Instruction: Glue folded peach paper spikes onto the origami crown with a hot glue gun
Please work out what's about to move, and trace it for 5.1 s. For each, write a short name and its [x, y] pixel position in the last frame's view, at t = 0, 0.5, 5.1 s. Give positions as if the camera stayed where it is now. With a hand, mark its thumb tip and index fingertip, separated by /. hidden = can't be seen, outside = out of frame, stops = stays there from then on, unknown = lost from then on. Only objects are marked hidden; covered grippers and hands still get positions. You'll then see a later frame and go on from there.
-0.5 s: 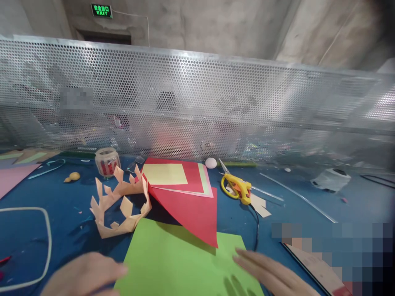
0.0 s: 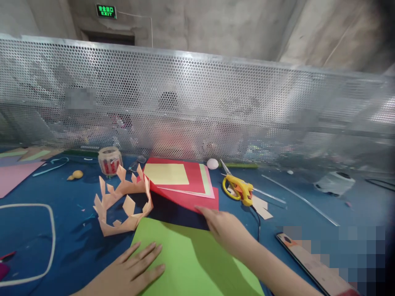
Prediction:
red paper sheet: [185, 198] [185, 126] [171, 171]
right hand: [205, 217]/[197, 206] [231, 155]/[219, 142] [186, 187]/[185, 180]

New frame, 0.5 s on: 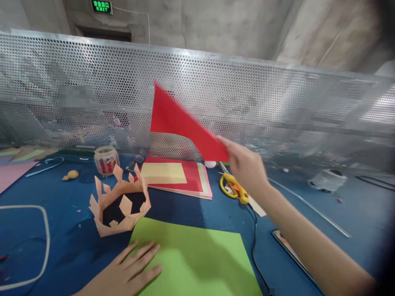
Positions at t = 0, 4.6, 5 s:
red paper sheet: [182, 125] [168, 170] [168, 170]
right hand: [228, 153]/[216, 141] [184, 186]/[183, 179] [187, 180]/[187, 174]

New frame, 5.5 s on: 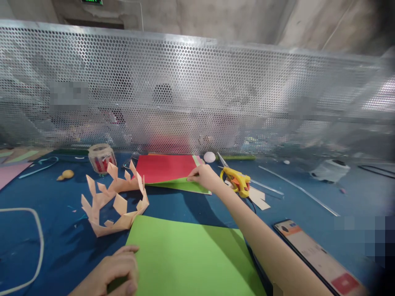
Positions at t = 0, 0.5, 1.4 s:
green paper sheet: [190, 259] [190, 259] [188, 270]
green paper sheet: [176, 183] [176, 182] [189, 186]
left hand: [137, 283]/outside [137, 285]/outside outside
right hand: [186, 179]/[186, 174] [185, 177]/[185, 171] [208, 222]/[193, 220]

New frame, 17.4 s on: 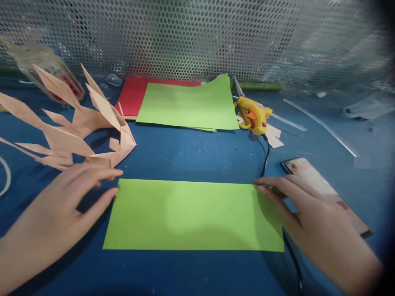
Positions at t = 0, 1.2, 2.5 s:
right hand: [264, 191]/[257, 187] [196, 193]/[176, 182] [227, 193]/[214, 186]

